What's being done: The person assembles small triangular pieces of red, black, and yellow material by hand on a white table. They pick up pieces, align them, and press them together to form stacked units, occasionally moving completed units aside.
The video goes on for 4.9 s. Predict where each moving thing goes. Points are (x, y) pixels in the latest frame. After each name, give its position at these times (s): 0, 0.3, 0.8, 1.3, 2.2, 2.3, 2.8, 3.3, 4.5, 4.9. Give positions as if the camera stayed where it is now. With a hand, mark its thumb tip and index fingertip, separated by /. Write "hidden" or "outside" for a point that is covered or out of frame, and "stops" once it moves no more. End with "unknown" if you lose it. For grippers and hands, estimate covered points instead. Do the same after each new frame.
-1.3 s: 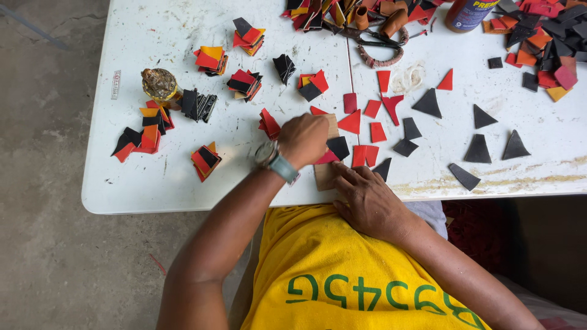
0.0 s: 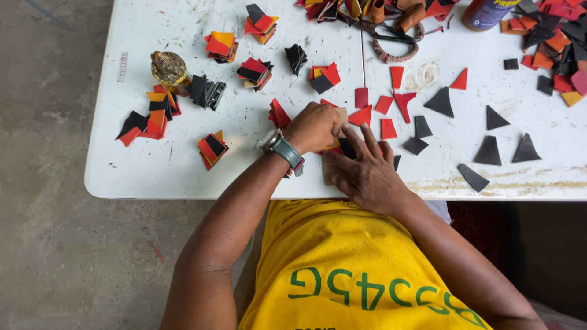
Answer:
black, crimson and yellow patch: (339, 147) (342, 148) (183, 103) (154, 125) stops
black and crimson patch: hidden hidden (284, 157) (284, 157) (293, 163) (291, 167) (334, 138) (342, 139) (343, 139) (343, 144)
left hand: (330, 136)/(332, 134) (336, 137)/(341, 133) (176, 106)/(170, 99) (184, 128)/(170, 118) (293, 167)/(290, 159) (292, 167)/(287, 162) (326, 135)/(336, 125) (333, 142)/(337, 130) (328, 142)/(329, 136) (328, 142)/(330, 136)
right hand: (333, 182)/(327, 152) (342, 197)/(330, 164) (346, 190)/(338, 164) (343, 188)/(336, 172) (308, 179)/(294, 136) (306, 180)/(293, 135) (310, 194)/(292, 169) (351, 171)/(344, 142) (350, 168)/(338, 148) (346, 163)/(336, 145)

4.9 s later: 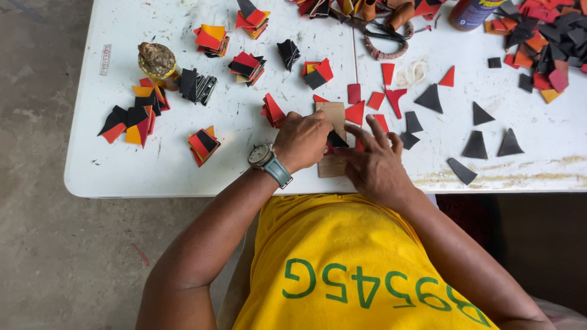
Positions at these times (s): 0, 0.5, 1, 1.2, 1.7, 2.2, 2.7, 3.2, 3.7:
left hand: (321, 140)/(323, 134) (320, 137)/(322, 133) (318, 140)/(322, 134) (319, 138)/(323, 133) (319, 142)/(326, 130) (322, 145)/(327, 130) stops
right hand: (341, 161)/(330, 143) (336, 141)/(330, 136) (337, 143)/(329, 136) (336, 143)/(326, 135) (351, 156)/(345, 150) (335, 162)/(327, 143) (332, 156)/(324, 135) (338, 167)/(328, 144) (337, 140)/(330, 138)

